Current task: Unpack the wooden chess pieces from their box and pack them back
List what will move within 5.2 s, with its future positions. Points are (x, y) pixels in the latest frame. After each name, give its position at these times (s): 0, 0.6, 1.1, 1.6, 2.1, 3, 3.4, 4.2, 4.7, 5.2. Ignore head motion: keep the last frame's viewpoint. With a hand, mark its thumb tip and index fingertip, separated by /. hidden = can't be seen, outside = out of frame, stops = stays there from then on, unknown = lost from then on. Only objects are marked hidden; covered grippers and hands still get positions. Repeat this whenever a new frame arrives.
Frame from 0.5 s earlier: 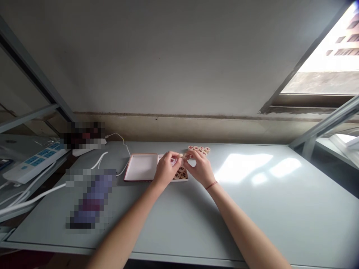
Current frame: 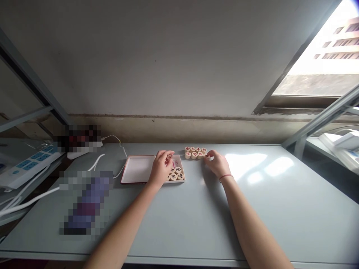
round wooden chess piece, red character: (170, 158) (178, 163) (207, 154) stops
round wooden chess piece, black character: hidden hidden hidden hidden hidden hidden hidden (160, 157) (162, 156) (173, 166)
left hand: (170, 159)/(174, 154) (177, 164)/(181, 156) (176, 165)/(180, 159) (175, 164)/(180, 162) (169, 159)/(173, 157) (160, 166)/(159, 173) (161, 162)/(162, 165) (163, 155)/(162, 154) (166, 159)/(165, 153) (173, 169)/(177, 160)
right hand: (207, 158)/(208, 158) (176, 165)/(176, 163) (207, 156)/(209, 154) (206, 158)/(206, 155) (204, 154)/(205, 152) (177, 163)/(182, 174) (177, 163)/(180, 172) (188, 162)/(186, 158) (188, 165)/(190, 166) (173, 169)/(174, 166)

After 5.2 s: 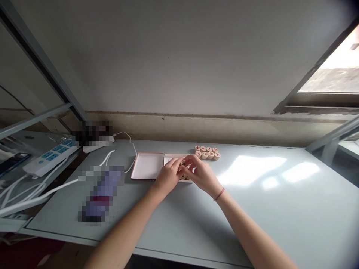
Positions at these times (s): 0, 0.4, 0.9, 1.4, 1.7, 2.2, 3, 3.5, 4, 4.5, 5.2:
round wooden chess piece, black character: (183, 164) (199, 160) stops
round wooden chess piece, black character: hidden hidden hidden hidden hidden hidden (193, 163) (206, 168) (206, 164) hidden hidden
round wooden chess piece, black character: hidden hidden hidden hidden hidden hidden (180, 161) (177, 160) (179, 161) (184, 165) (205, 161)
left hand: (183, 168)/(187, 159) (183, 166)/(184, 156) (180, 166)/(185, 160) (177, 165)/(182, 159) (176, 164)/(179, 162) (177, 168)/(173, 172) (181, 162)/(181, 160) (178, 163)/(181, 156) (181, 165)/(182, 157) (187, 169)/(188, 160) (184, 170)/(188, 158)
right hand: (183, 167)/(184, 164) (200, 164)/(199, 165) (201, 164)/(200, 163) (200, 163)/(200, 162) (198, 161)/(200, 159) (185, 166)/(189, 170) (194, 163)/(193, 160) (207, 169)/(209, 171) (207, 167)/(207, 169) (188, 167)/(188, 165) (206, 165)/(206, 164)

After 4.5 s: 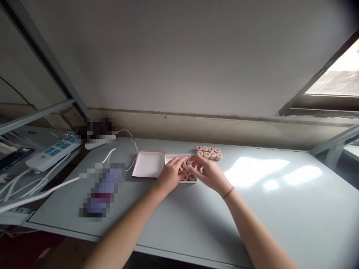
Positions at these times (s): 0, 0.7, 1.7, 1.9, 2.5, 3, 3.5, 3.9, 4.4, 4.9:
round wooden chess piece, black character: (186, 164) (206, 160) stops
round wooden chess piece, black character: hidden hidden hidden hidden hidden hidden (188, 161) (202, 160) (212, 169) (215, 163)
round wooden chess piece, black character: hidden hidden hidden hidden hidden hidden (185, 163) (185, 161) (179, 159) (185, 162)
left hand: (189, 168)/(189, 159) (186, 169)/(190, 158) (184, 167)/(189, 160) (183, 166)/(187, 161) (181, 167)/(180, 172) (183, 168)/(180, 172) (185, 161)/(185, 161) (186, 162)/(187, 161) (181, 162)/(183, 157) (186, 166)/(187, 159)
right hand: (189, 166)/(190, 164) (207, 165)/(207, 164) (208, 164)/(209, 163) (209, 165)/(209, 164) (188, 166)/(188, 171) (189, 184)/(188, 173) (188, 167)/(189, 162) (202, 164)/(205, 166) (212, 171)/(215, 171) (214, 166)/(214, 166)

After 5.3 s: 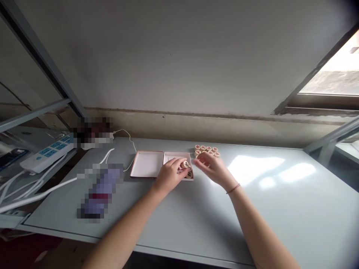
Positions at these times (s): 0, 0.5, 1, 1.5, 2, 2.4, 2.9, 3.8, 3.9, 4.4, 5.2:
round wooden chess piece, black character: (185, 164) (211, 159) stops
round wooden chess piece, black character: hidden hidden hidden hidden hidden hidden hidden (188, 160) (193, 159) (225, 158) (218, 163)
round wooden chess piece, black character: hidden hidden hidden hidden hidden hidden hidden (185, 163) (183, 159) (176, 157) (178, 157)
left hand: (187, 168)/(188, 161) (188, 169)/(189, 159) (185, 169)/(189, 162) (185, 169)/(189, 163) (184, 169)/(189, 163) (183, 167)/(187, 162) (183, 166)/(182, 170) (186, 161)/(187, 159) (184, 160)/(184, 158) (178, 160)/(178, 153) (182, 159)/(181, 154)
right hand: (195, 162)/(198, 163) (207, 161)/(208, 160) (211, 164)/(211, 161) (210, 163)/(213, 161) (212, 163)/(212, 159) (213, 163)/(213, 159) (192, 162)/(189, 167) (189, 164)/(187, 159) (192, 161)/(192, 157) (225, 160)/(226, 158) (219, 166)/(219, 165)

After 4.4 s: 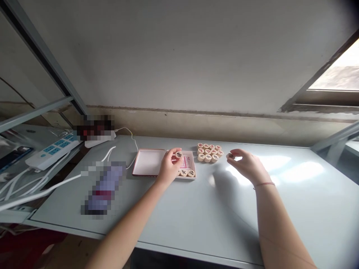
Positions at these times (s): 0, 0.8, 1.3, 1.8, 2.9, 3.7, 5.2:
round wooden chess piece, black character: (229, 156) (221, 162) (223, 161) hidden hidden hidden hidden
round wooden chess piece, black character: (178, 155) (181, 156) (189, 163) (221, 160) stops
left hand: (181, 158)/(180, 151) (185, 157)/(183, 152) (191, 167)/(194, 155) (190, 167)/(195, 160) (185, 164)/(191, 161) (171, 166)/(168, 173) (172, 172)/(173, 172)
right hand: (229, 158)/(230, 156) (222, 165)/(223, 164) (188, 165)/(187, 163) (222, 161)/(222, 159) (222, 161)/(223, 157) (187, 163)/(190, 172) (191, 161)/(192, 159)

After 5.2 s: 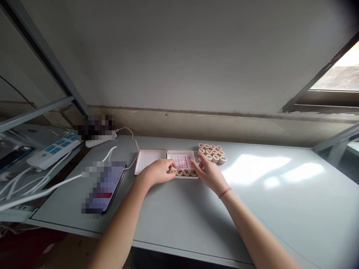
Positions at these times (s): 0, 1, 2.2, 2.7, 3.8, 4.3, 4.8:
round wooden chess piece, black character: (172, 171) (207, 166) hidden hidden hidden hidden hidden
round wooden chess piece, black character: hidden (176, 152) (201, 164) (201, 164) hidden (203, 162) (203, 162)
round wooden chess piece, black character: (180, 173) (180, 173) (180, 173) (180, 173) (180, 173) (182, 167) (185, 160)
left hand: (173, 172)/(174, 171) (180, 156)/(178, 149) (189, 167)/(193, 163) (189, 168)/(192, 164) (176, 166)/(176, 173) (181, 166)/(176, 173) (186, 159)/(185, 161)
right hand: (192, 161)/(193, 159) (208, 168)/(210, 171) (203, 166)/(203, 165) (202, 166)/(204, 166) (192, 166)/(196, 165) (185, 174)/(192, 171) (185, 170)/(192, 161)

